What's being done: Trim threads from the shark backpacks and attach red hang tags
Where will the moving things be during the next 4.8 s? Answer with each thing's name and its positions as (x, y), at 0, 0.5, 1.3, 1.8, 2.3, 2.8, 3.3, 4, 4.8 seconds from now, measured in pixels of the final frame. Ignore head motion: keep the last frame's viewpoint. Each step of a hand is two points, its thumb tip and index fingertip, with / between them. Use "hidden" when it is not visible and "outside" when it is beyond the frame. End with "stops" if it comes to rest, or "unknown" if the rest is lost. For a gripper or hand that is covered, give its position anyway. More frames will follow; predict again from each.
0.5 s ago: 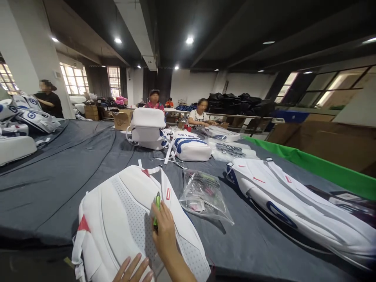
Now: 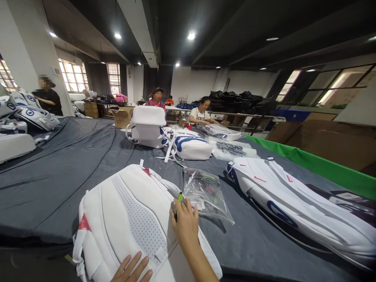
white shark backpack: (138, 223) (141, 235) (132, 228) (129, 228) (126, 234) (126, 228) (129, 230) (128, 232) (142, 230)
green thread trimmer: (179, 204) (186, 218) (193, 244) (199, 241) (179, 233) (181, 231) (182, 232) (184, 234) (196, 234)
right hand: (174, 211)/(172, 201) (182, 221)/(183, 214) (184, 245)/(187, 236) (186, 244)/(188, 233) (175, 238)/(175, 226) (175, 237)/(176, 227) (177, 238)/(177, 227) (177, 239)/(180, 226) (188, 231)/(191, 221)

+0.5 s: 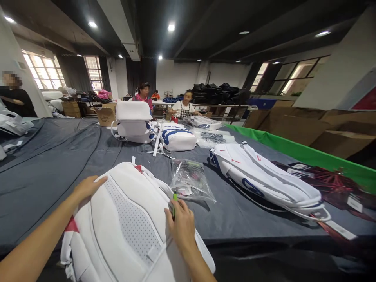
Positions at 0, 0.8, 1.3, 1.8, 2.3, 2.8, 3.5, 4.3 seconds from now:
white shark backpack: (134, 226) (124, 221) (120, 222) (118, 228) (118, 222) (121, 223) (121, 226) (134, 221)
green thread trimmer: (175, 203) (182, 224) (186, 220) (169, 217) (171, 216) (172, 216) (174, 217) (182, 214)
left hand: (107, 175)/(100, 176) (98, 176)/(96, 180) (81, 199)/(78, 200) (141, 202)/(136, 199) (127, 191)/(120, 190) (117, 184)/(116, 181) (125, 192)/(120, 188) (154, 202)/(150, 195)
right hand: (171, 206)/(171, 200) (174, 227)/(176, 218) (176, 226)/(177, 216) (166, 222)/(165, 212) (166, 222)/(166, 212) (167, 222)/(167, 213) (168, 223)/(169, 211) (175, 213)/(177, 204)

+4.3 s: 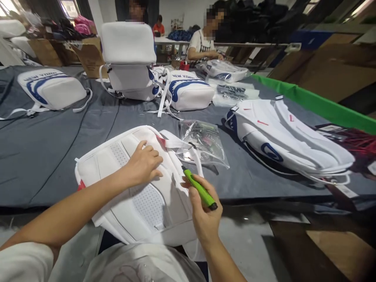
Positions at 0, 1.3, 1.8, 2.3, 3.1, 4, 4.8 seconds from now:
white shark backpack: (141, 190) (129, 173) (129, 174) (140, 161) (130, 173) (138, 189) (159, 209)
green thread trimmer: (200, 190) (188, 174) (180, 168) (182, 167) (185, 164) (188, 188) (166, 206)
left hand: (162, 172)/(157, 165) (161, 168)/(161, 172) (161, 166)/(160, 172) (162, 170)/(164, 172) (162, 169)/(161, 171) (149, 169)/(140, 165) (150, 165)/(153, 140)
right hand: (191, 188)/(193, 177) (174, 165)/(176, 168) (172, 163)/(172, 167) (173, 162)/(173, 169) (172, 159)/(172, 166) (176, 175)/(175, 164) (155, 196)/(150, 186)

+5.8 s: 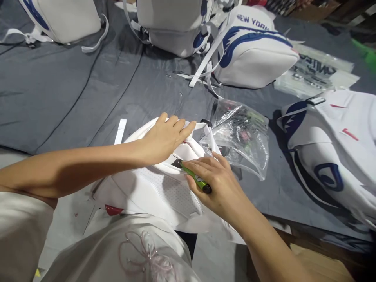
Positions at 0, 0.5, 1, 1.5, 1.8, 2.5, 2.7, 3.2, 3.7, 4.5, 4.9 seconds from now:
white shark backpack: (167, 188) (166, 185) (167, 184) (166, 186) (167, 189) (174, 200) (176, 199) (177, 197) (176, 192) (172, 187) (172, 189)
green thread trimmer: (194, 177) (184, 170) (183, 171) (185, 172) (183, 171) (167, 164) (168, 163) (162, 161) (162, 161) stops
left hand: (174, 146)/(195, 122) (172, 142)/(191, 123) (172, 141)/(190, 125) (172, 142)/(189, 127) (171, 146)/(189, 127) (148, 147)/(179, 117) (147, 144)/(177, 118) (144, 143)/(175, 117) (145, 142)/(162, 112) stops
right hand: (188, 174)/(181, 167) (179, 166)/(174, 160) (177, 166)/(173, 160) (176, 166)/(172, 160) (175, 166)/(172, 160) (162, 163)/(158, 154) (162, 162)/(157, 152) (157, 161)/(152, 151) (155, 158)/(152, 150) stops

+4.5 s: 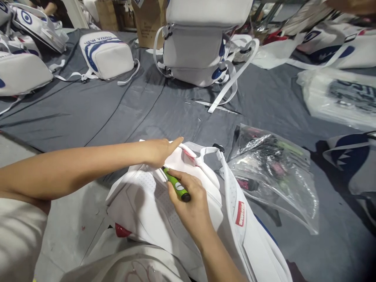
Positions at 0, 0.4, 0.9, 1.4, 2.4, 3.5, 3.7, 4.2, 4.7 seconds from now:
white shark backpack: (188, 221) (187, 222) (186, 226) (169, 211) (172, 209) (172, 221) (170, 222) (164, 218) (164, 220)
green thread trimmer: (177, 185) (179, 185) (178, 185) (276, 243) (264, 186) (265, 216) (218, 190) (215, 185) (201, 196)
black and pink card: hidden hidden hidden hidden (250, 183) (222, 189) (190, 177) (183, 176) (185, 186)
left hand: (162, 165)/(181, 138) (162, 163)/(181, 138) (162, 163)/(181, 139) (162, 161)/(177, 136) (162, 160)/(178, 136) (161, 164)/(181, 140) (160, 165)/(182, 140) (167, 169)/(174, 158) (158, 173)/(163, 158)
right hand: (173, 183)/(171, 174) (173, 183)/(169, 173) (173, 183)/(170, 174) (254, 208)/(242, 194) (268, 190)/(259, 188) (230, 193)/(225, 190) (205, 182)/(196, 181) (191, 176)/(187, 179) (201, 191)/(188, 190)

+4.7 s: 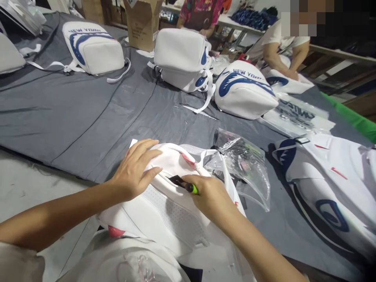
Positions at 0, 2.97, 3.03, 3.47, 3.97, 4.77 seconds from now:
white shark backpack: (164, 211) hidden hidden hidden hidden (54, 110)
green thread trimmer: (193, 189) (342, 214) (348, 216) outside (321, 243) (237, 207)
white shark backpack: (332, 192) (375, 199) outside (363, 218) (235, 241) (162, 204)
clear plastic bag of cards: (242, 164) (242, 164) (242, 164) (235, 140) (234, 136) (234, 136)
right hand: (192, 185)/(182, 184) (356, 219)/(352, 217) (354, 219)/(352, 218) outside/(368, 253) unknown

